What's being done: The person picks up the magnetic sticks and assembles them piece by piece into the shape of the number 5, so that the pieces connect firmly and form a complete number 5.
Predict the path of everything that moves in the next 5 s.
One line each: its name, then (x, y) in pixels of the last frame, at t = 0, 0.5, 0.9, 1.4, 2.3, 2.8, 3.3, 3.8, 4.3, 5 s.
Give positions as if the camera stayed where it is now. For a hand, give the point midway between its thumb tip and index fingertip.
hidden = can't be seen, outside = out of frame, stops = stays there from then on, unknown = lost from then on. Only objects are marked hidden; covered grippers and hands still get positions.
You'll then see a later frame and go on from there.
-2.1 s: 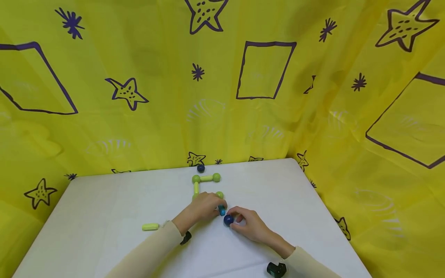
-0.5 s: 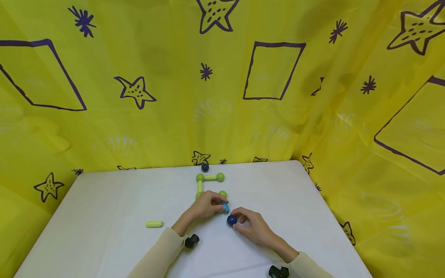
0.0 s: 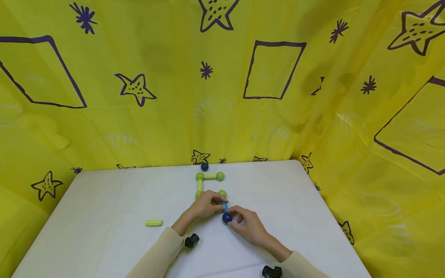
lime green magnetic stick: (154, 222) (154, 222) (154, 222) (154, 222) (154, 222) (154, 222) (154, 222) (154, 221) (169, 218) (193, 213)
left hand: (230, 206) (230, 206) (226, 203) (210, 201) (163, 220) (160, 223) (158, 225) (160, 224) (174, 220) (199, 215)

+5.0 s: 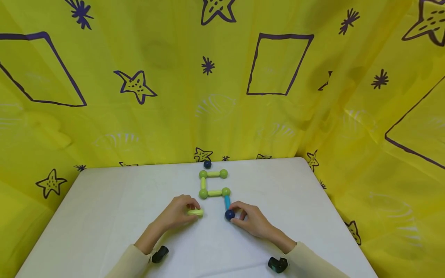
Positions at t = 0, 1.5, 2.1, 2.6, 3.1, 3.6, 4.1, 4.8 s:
lime green magnetic stick: (195, 212) (218, 215) stops
left hand: (201, 214) (223, 218) (223, 218) (223, 217) (218, 189) (211, 167) stops

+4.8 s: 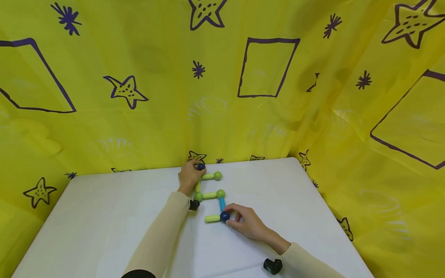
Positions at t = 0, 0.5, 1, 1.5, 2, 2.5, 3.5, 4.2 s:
dark blue magnetic ball: (200, 167) (200, 168) (200, 167) (202, 166) (195, 181) (190, 213) (192, 221) (199, 221)
left hand: (206, 167) (205, 168) (205, 167) (207, 166) (199, 182) (194, 214) (197, 222) (203, 223)

